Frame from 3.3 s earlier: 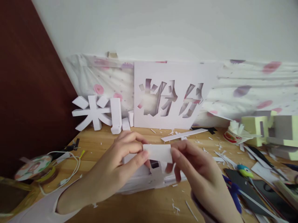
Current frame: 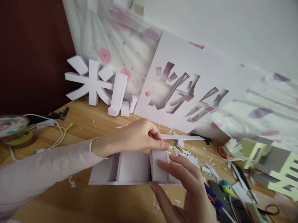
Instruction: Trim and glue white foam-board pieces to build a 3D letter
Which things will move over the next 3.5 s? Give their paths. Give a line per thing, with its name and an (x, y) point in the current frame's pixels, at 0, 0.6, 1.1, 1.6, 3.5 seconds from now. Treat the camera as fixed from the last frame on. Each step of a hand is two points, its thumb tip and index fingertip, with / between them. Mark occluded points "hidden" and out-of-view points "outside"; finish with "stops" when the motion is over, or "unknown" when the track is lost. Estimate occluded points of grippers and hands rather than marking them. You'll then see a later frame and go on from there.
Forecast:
partly built white foam-board 3D letter: (143, 169) (147, 170) (157, 168) (155, 168) (147, 170)
left hand: (172, 151)/(160, 150) (148, 114)/(148, 108) (155, 174)/(164, 153) (153, 178)/(161, 155) (150, 194)/(160, 181)
right hand: (158, 175)/(163, 164) (155, 176)/(159, 164) (157, 179)/(178, 160) (155, 184)/(173, 160) (165, 180)/(163, 169)

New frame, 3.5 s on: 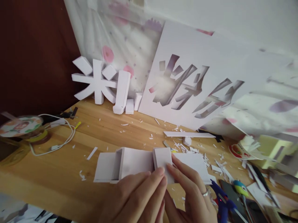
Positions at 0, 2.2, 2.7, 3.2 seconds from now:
small white foam-board rectangle: (164, 164) (165, 164) (161, 166) (94, 125)
blue hot glue gun: (223, 200) (223, 200) (226, 187) (234, 151)
left hand: (153, 192)/(164, 180) (154, 168)/(162, 144) (149, 169)/(146, 134) (91, 129)/(91, 122)

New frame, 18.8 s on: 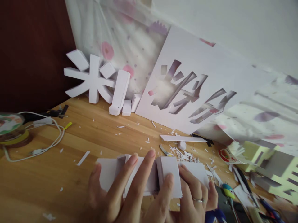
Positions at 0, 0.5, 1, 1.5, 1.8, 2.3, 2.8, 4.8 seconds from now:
small white foam-board rectangle: hidden (170, 177) (169, 178) (163, 177) (167, 176) (174, 180) (168, 176) hidden
partly built white foam-board 3D letter: (151, 177) (152, 177) (154, 176) (157, 175) (160, 177) (160, 176) (165, 176) hidden

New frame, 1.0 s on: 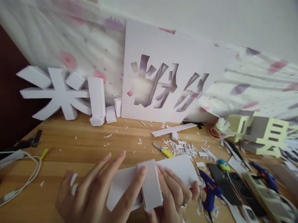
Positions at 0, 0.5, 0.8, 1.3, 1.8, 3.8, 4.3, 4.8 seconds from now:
partly built white foam-board 3D letter: (139, 185) (140, 184) (143, 185) (145, 183) (147, 183) hidden hidden (140, 198)
left hand: (146, 218)/(143, 169) (148, 211)/(140, 170) outside/(142, 175) (134, 181)/(153, 176) (133, 176)/(149, 175) unknown

